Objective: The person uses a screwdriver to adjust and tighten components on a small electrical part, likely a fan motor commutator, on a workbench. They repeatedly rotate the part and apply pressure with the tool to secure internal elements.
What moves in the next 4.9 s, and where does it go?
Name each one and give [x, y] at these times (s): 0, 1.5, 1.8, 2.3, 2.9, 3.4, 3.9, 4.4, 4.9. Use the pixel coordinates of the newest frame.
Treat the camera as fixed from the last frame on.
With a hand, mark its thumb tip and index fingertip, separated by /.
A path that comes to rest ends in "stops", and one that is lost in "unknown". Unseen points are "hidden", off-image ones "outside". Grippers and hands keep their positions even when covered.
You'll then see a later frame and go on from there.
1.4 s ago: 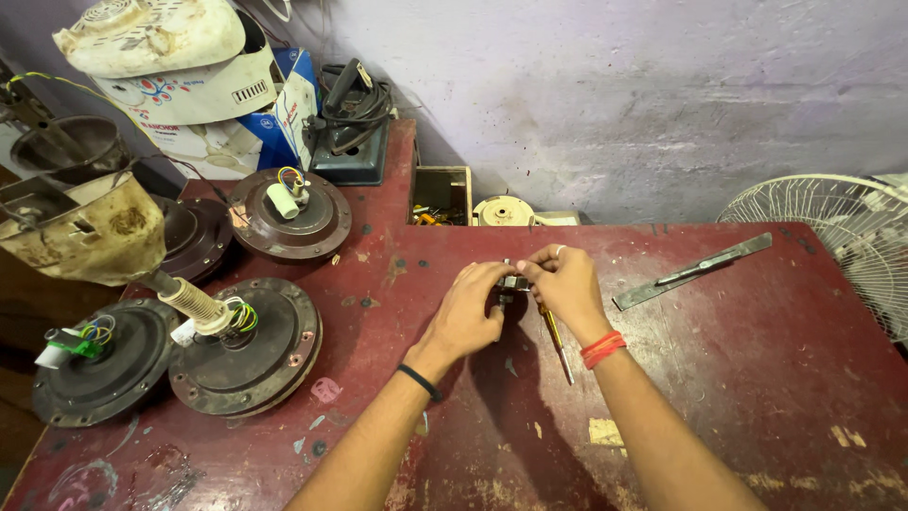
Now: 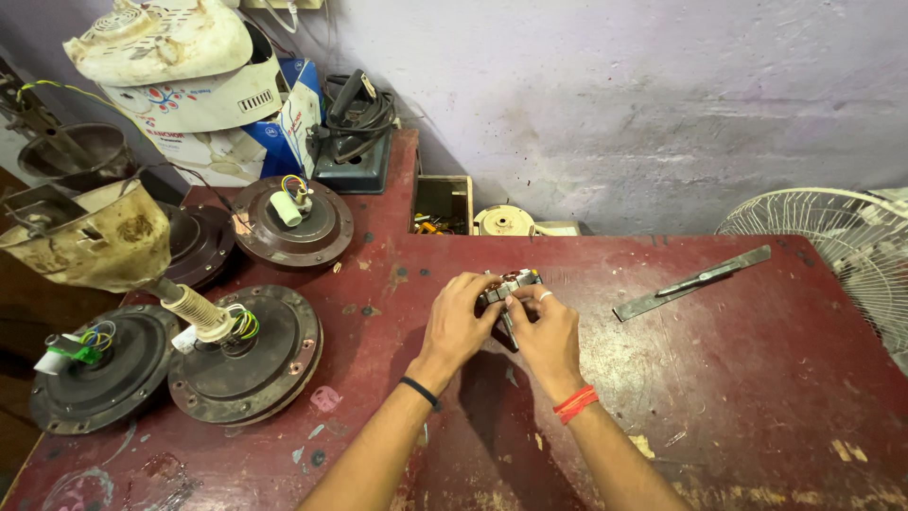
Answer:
left hand: [499, 303]/[497, 279] [500, 302]/[495, 281] [495, 306]/[490, 286] [498, 304]/[499, 278] [509, 297]/[506, 279] [506, 297]/[503, 279] [494, 300]/[493, 274] [489, 338]/[518, 302] [493, 332]/[507, 302]
right hand: [511, 299]/[514, 295] [514, 321]/[513, 317] [519, 361]/[517, 362] [519, 464]/[522, 461] [518, 315]/[513, 312] [532, 400]/[528, 395] [518, 359]/[526, 346] [517, 339]/[509, 334] [516, 288]/[515, 279]

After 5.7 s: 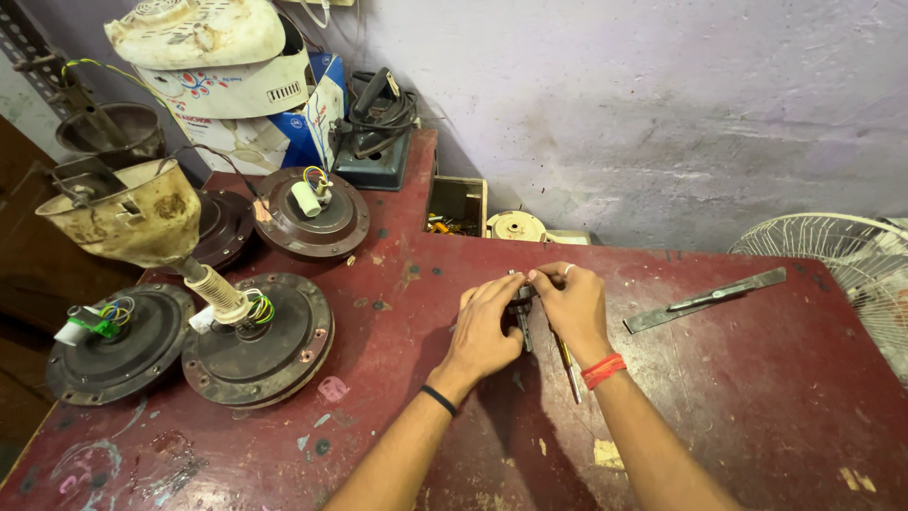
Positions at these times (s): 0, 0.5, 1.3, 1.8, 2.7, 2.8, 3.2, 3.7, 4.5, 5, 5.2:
yellow-handled screwdriver: [563, 351] [563, 351] [563, 351] [563, 351] [627, 316] [613, 318] [592, 335] [586, 365] [596, 217] [543, 206] [545, 207]
left hand: [510, 331]/[521, 274] [528, 305]/[527, 279] [521, 306]/[523, 285] [528, 305]/[523, 284] [522, 307]/[521, 284] [520, 306]/[521, 283] stops
right hand: [535, 272]/[539, 270] [547, 298]/[549, 298] [549, 404]/[539, 399] [569, 383]/[580, 390] [561, 315]/[570, 311] [553, 314]/[559, 308] [541, 317]/[546, 308] [538, 327]/[543, 323] [553, 248]/[551, 256] [522, 257]/[526, 257] [526, 260]/[524, 261]

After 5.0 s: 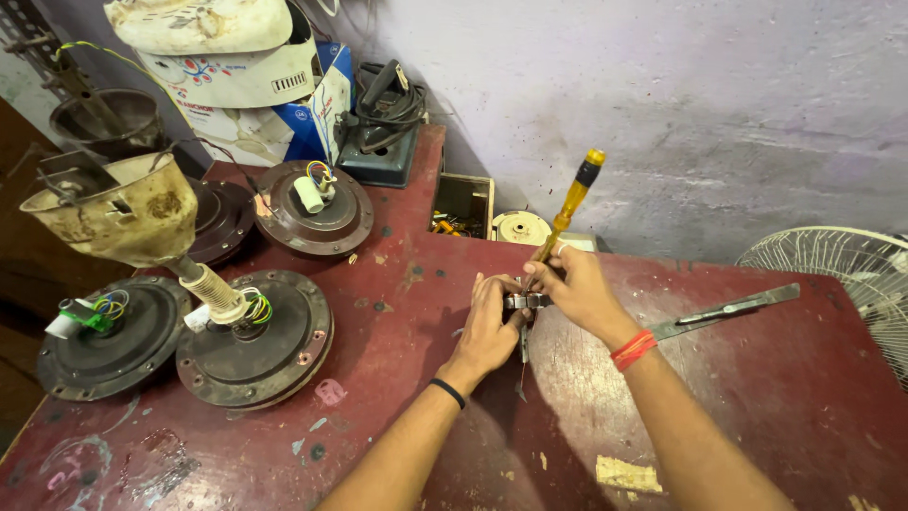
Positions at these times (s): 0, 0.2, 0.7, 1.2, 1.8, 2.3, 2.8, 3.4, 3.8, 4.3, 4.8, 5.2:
yellow-handled screwdriver: [560, 224] [563, 226] [541, 209] [569, 211] [595, 219] [597, 364] [633, 432] stops
left hand: [526, 311]/[515, 290] [526, 311]/[518, 289] [524, 310]/[516, 290] [526, 309]/[520, 295] [529, 309]/[522, 292] [535, 315]/[539, 292] [533, 316]/[539, 296] [530, 314]/[536, 293] [532, 313]/[533, 292] [528, 322]/[530, 286] [505, 352]/[539, 331] [510, 340]/[541, 303]
right hand: [530, 267]/[534, 267] [534, 271]/[532, 272] [524, 254]/[524, 260] [543, 253]/[542, 262] [565, 253]/[559, 254] [580, 402]/[590, 421] [558, 311]/[556, 323] [544, 318]/[543, 320] [539, 407]/[535, 403] [539, 398]/[550, 397] [527, 357]/[520, 357] [554, 303]/[557, 297]

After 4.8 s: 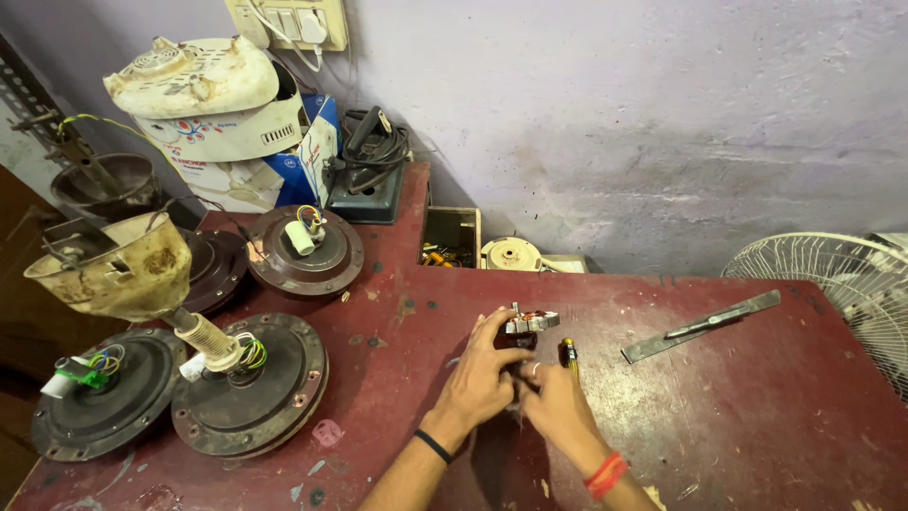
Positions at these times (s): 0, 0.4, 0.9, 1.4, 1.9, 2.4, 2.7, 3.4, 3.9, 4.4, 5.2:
left hand: [498, 377]/[529, 354] [502, 365]/[528, 326] [504, 364]/[524, 313] [526, 336]/[527, 305] [523, 353]/[538, 310] [545, 341]/[541, 308] [532, 337]/[534, 317] [527, 340]/[529, 315] [526, 339]/[529, 316] [518, 336]/[518, 315] [510, 342]/[509, 315]
right hand: [521, 381]/[515, 382] [540, 326]/[543, 319] [535, 312]/[540, 305] [544, 336]/[548, 335] [558, 319]/[561, 318] [559, 333]/[561, 328] [549, 341]/[550, 336] [549, 377]/[548, 377] [547, 473]/[538, 466] [536, 345]/[537, 312] [526, 338]/[520, 318]

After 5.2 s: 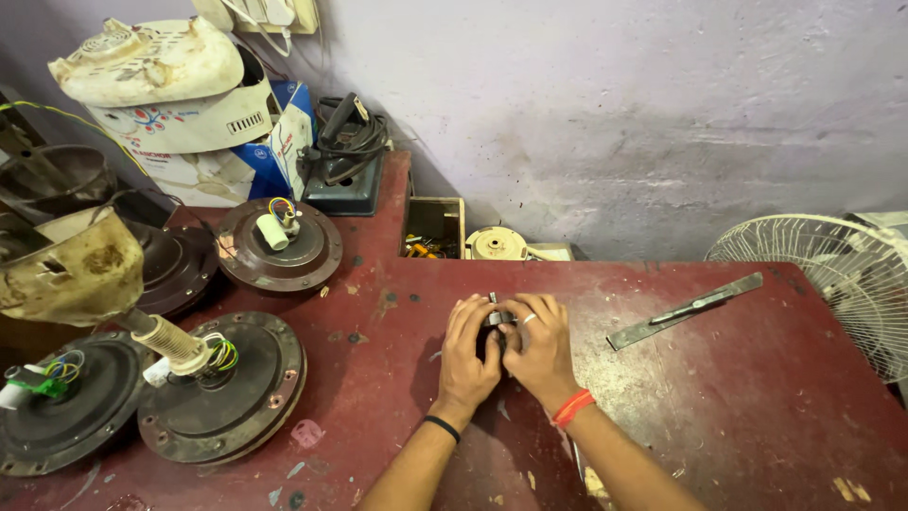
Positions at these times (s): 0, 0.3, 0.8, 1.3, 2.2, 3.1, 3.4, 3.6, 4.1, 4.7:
small metal motor stator with shaft and copper windings: [498, 318] [506, 313] [483, 289] [484, 285] [489, 310] [482, 315] [480, 316] [479, 317] [473, 317] [473, 325]
left hand: [493, 332]/[491, 304] [495, 324]/[499, 295] [477, 296]/[477, 272] [477, 297]/[476, 274] [467, 337]/[477, 305] [469, 333]/[472, 312] [467, 335]/[469, 314] [463, 342]/[468, 311] [471, 347]/[486, 334] [470, 345]/[471, 317]
right hand: [510, 327]/[503, 307] [512, 319]/[512, 300] [485, 296]/[490, 278] [526, 262]/[515, 259] [484, 335]/[492, 346] [476, 331]/[475, 341] [481, 335]/[480, 343] [485, 327]/[485, 336] [506, 364]/[503, 368] [482, 307]/[482, 302]

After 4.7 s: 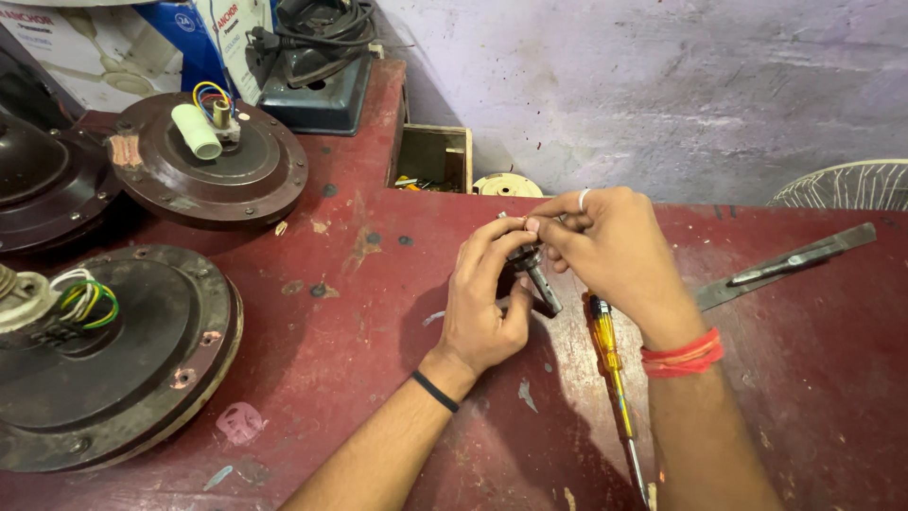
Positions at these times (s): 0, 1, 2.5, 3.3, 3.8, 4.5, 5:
left hand: [519, 283]/[528, 236] [524, 279]/[522, 224] [507, 249]/[501, 223] [496, 255]/[498, 219] [498, 261]/[497, 217] stops
right hand: [541, 223]/[538, 220] [564, 232]/[567, 229] [530, 257]/[530, 219] [519, 246]/[521, 217] [524, 253]/[524, 219] [514, 249]/[518, 220] [515, 251]/[519, 223]

